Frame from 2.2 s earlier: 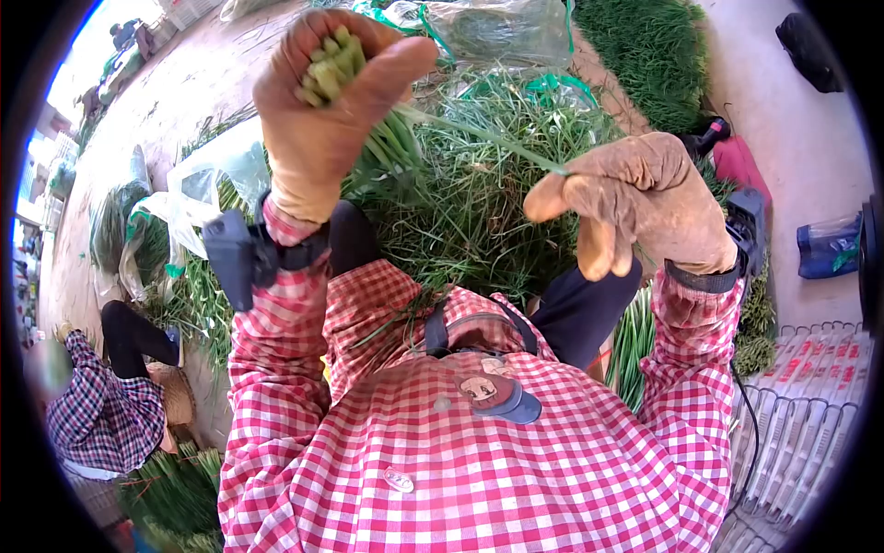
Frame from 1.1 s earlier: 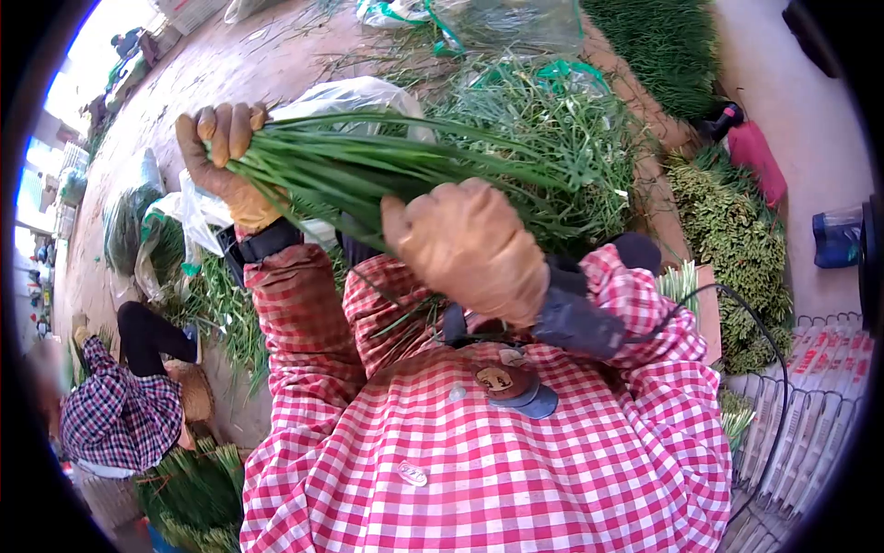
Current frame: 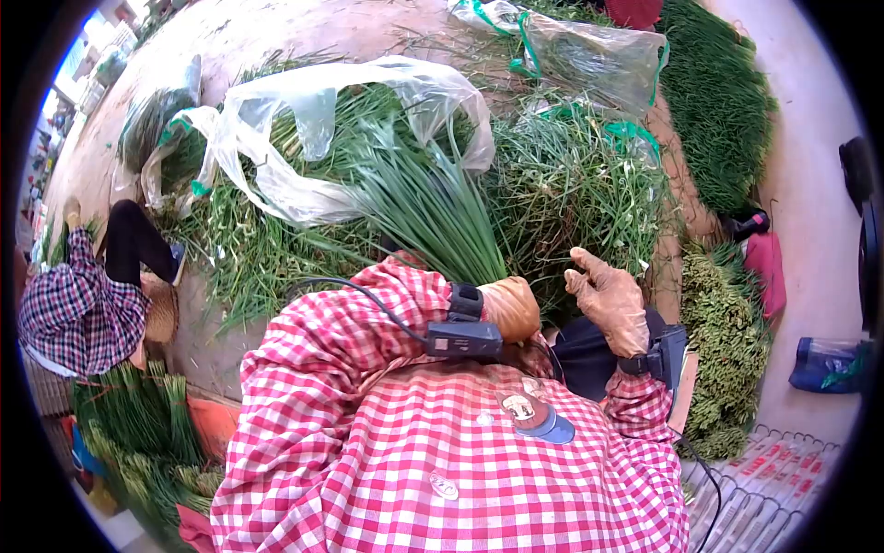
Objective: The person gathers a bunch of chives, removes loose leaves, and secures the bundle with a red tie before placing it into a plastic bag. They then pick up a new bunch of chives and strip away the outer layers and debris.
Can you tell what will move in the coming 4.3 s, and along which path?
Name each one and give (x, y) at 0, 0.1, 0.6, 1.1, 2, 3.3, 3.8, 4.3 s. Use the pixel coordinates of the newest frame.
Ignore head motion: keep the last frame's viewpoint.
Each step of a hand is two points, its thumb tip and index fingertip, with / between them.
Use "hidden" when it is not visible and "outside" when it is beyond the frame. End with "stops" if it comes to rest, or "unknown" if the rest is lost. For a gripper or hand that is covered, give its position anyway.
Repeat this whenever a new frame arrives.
bunch of trimmed chives: (445, 228) (438, 215) (421, 210) (468, 44) (642, 272) (658, 420) (643, 419) (627, 408)
red tie: hidden hidden hidden hidden (617, 401) (617, 401) (673, 409) (681, 410)
left hand: (521, 323)/(517, 316) (523, 320)/(522, 313) (536, 283)/(557, 281) outside (697, 164)/(696, 204) (688, 396)/(692, 399) (669, 403)/(661, 395) (658, 400)/(653, 392)
right hand: (568, 274)/(576, 258) (550, 280)/(560, 260) (469, 263)/(505, 221) (677, 236)/(662, 224) (643, 329)/(677, 275) (642, 394)/(668, 400) (687, 413)/(681, 426) (678, 376)/(675, 378)

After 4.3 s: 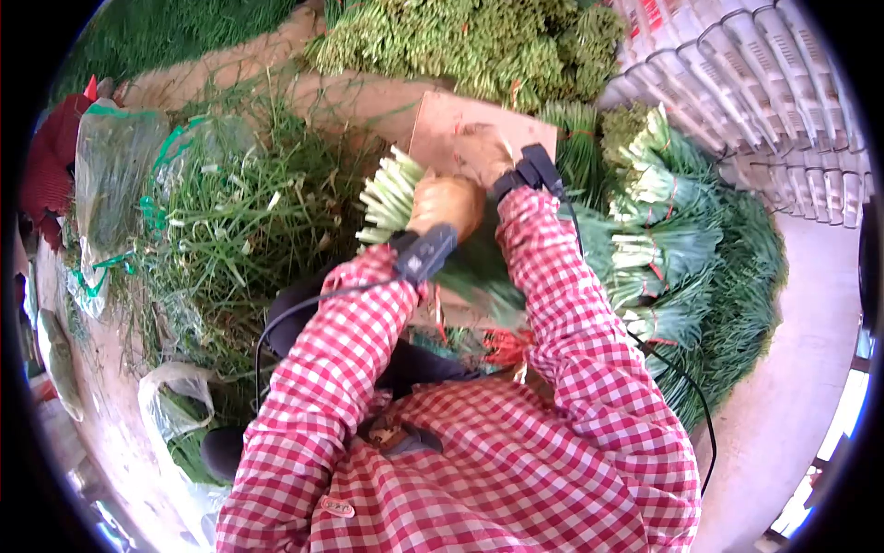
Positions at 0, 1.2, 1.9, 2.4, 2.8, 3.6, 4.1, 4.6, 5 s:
bunch of trimmed chives: (470, 249) (460, 234) (460, 234) (460, 234) (484, 253) (482, 241) (480, 216) (500, 209) (482, 183)
red tie: (508, 149) (455, 153) (468, 265) (461, 201) (453, 204) (460, 235) (455, 222) (452, 247) (417, 200)
left hand: (475, 196)/(462, 197) (434, 314)/(430, 304) (456, 280)/(465, 283) (459, 219)/(471, 229) (452, 217)/(464, 226) (466, 239)/(447, 180) (421, 259)/(412, 204) (437, 210)/(429, 192) (413, 167)/(404, 156)
right hand: (452, 143)/(456, 145) (454, 136)/(451, 144) (458, 154)/(462, 155) (460, 188)/(455, 180) (456, 201)/(449, 194) (473, 196)/(467, 202) (465, 247)/(464, 256) (455, 200)/(453, 199) (420, 239)/(408, 247)

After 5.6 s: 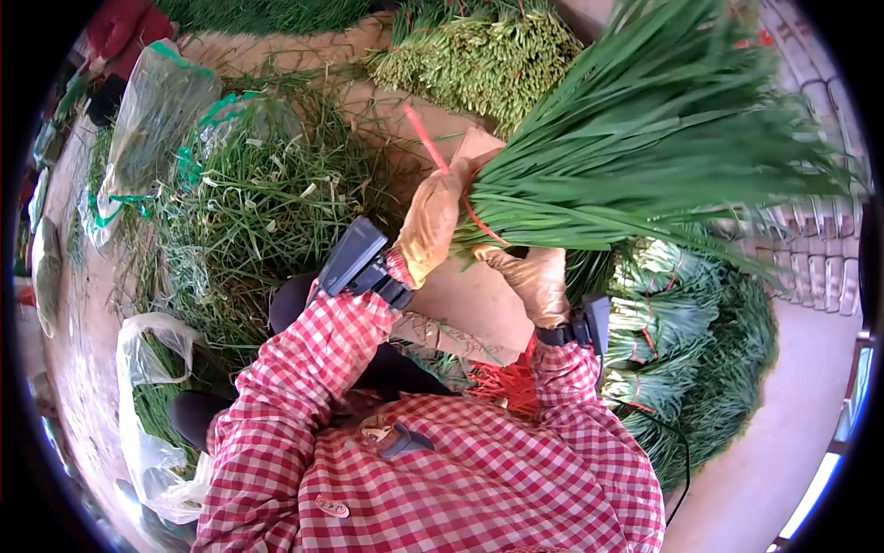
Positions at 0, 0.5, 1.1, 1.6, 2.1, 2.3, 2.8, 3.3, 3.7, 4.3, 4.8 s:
bunch of trimmed chives: (587, 173) (559, 208) (583, 229) (523, 242) (522, 252) (524, 255) (500, 229) (495, 263) (520, 275) (592, 379) (400, 316)
red tie: (470, 210) (439, 162) (465, 181) (450, 250) (463, 245) (430, 194) (458, 224) (455, 283) (441, 273) (492, 321) (374, 273)
left hand: (465, 161)/(504, 168) (465, 164)/(507, 182) (488, 197)/(505, 215) (463, 203)/(460, 222) (466, 193)/(482, 189) (451, 192)/(475, 184) (441, 283)/(413, 212) (435, 276)/(424, 226) (411, 279)/(402, 262) (452, 318)/(415, 286) (293, 247)/(340, 228)
right hand: (479, 251)/(517, 202) (484, 273)/(508, 221) (493, 287)/(494, 250) (468, 304)/(488, 295) (489, 279)/(484, 289) (447, 227)/(446, 210) (462, 213)/(444, 225) (453, 326)/(447, 320) (505, 347)/(499, 344) (474, 342)/(472, 316) (455, 311)/(436, 293)

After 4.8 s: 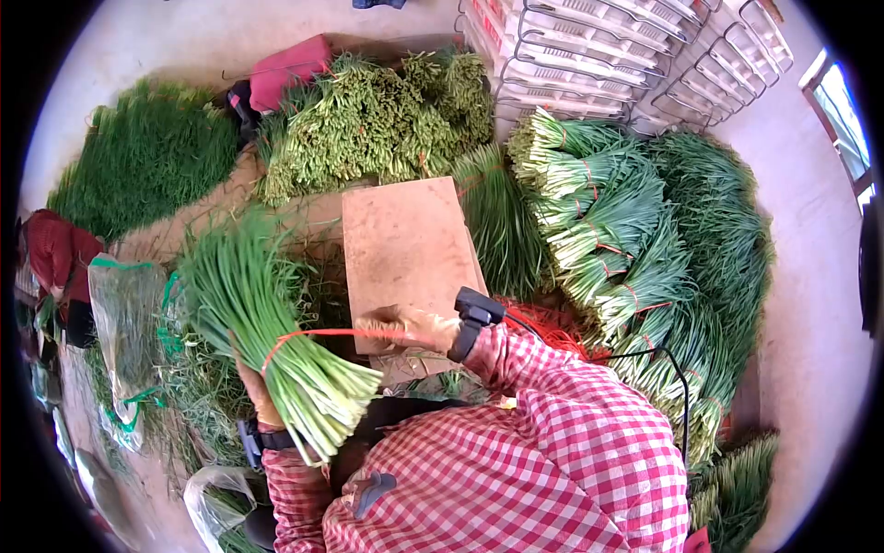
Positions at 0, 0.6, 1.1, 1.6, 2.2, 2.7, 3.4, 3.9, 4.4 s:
bunch of trimmed chives: (276, 339) (422, 323) (542, 256) (495, 186) (502, 200) (291, 256) (219, 100) (373, 15) hidden
red tie: (297, 336) (394, 349) (525, 216) (479, 144) (480, 172) (264, 291) (223, 125) hidden hidden
left hand: (232, 342)/(259, 318) (370, 296)/(390, 312) (205, 338)/(231, 332) (214, 391)/(234, 391) (248, 397)/(260, 403) (229, 253)/(290, 234) (203, 110)/(190, 97) (231, 354)/(240, 359) (245, 360)/(254, 360)
right hand: (362, 330)/(356, 327) (472, 291)/(431, 260) (538, 258)/(551, 252) (502, 180)/(525, 163) (505, 211)/(530, 179) (340, 242)/(293, 215) (234, 212)/(272, 112) (376, 27)/outside (396, 139)/(393, 127)

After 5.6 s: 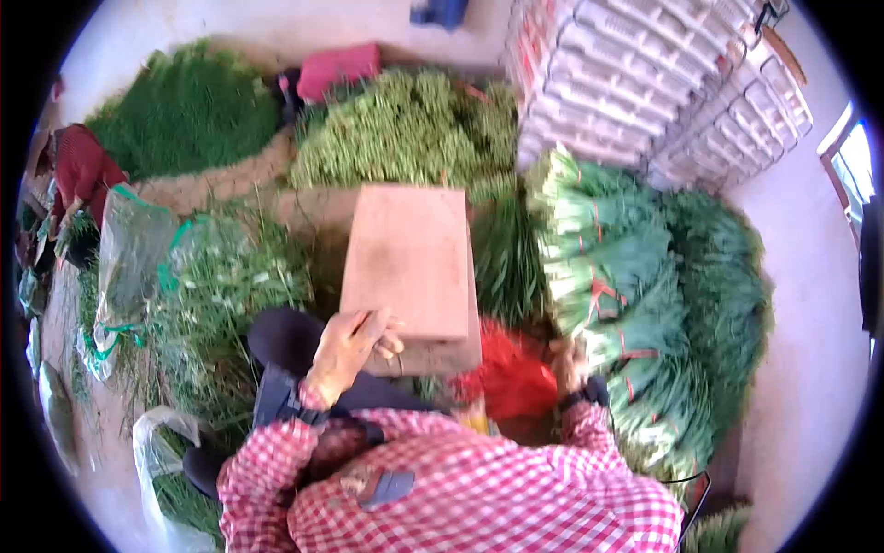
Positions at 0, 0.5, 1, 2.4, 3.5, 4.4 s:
red tie: hidden (464, 333) (410, 294) hidden hidden hidden
translucent white plastic bag: (173, 481) (173, 481) (173, 481) (205, 510) (214, 544) (202, 508)
bunch of untrimmed chives: hidden hidden hidden hidden (199, 546) outside
left hand: (387, 314)/(397, 325) (478, 368)/(493, 366) (423, 326)/(430, 339) outside outside outside
right hand: (560, 339)/(553, 341) (465, 380)/(469, 379) (445, 325)/(438, 325) (170, 481)/(165, 471) (200, 537)/(190, 547) outside

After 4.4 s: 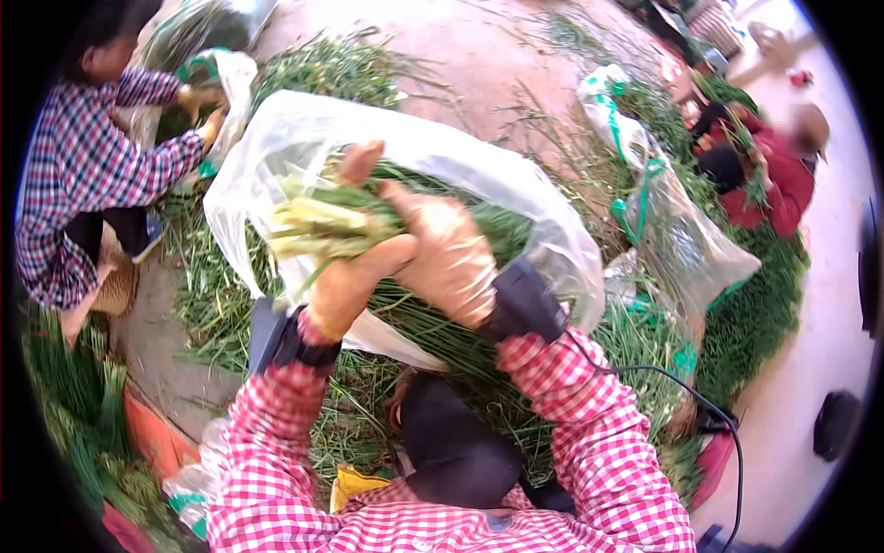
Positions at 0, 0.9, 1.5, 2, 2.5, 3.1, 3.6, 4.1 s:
bunch of untrimmed chives: (387, 224) (645, 446) outside outside outside outside outside (511, 549)
left hand: (426, 256)/(401, 173) (585, 550)/(586, 512) outside outside outside outside/(523, 540) outside/(526, 539) outside/(492, 545)
right hand: (395, 241)/(387, 197) (623, 493)/(649, 466) outside (604, 531)/(604, 520) outside outside/(633, 536) (563, 514)/(564, 510) (648, 489)/(644, 484)

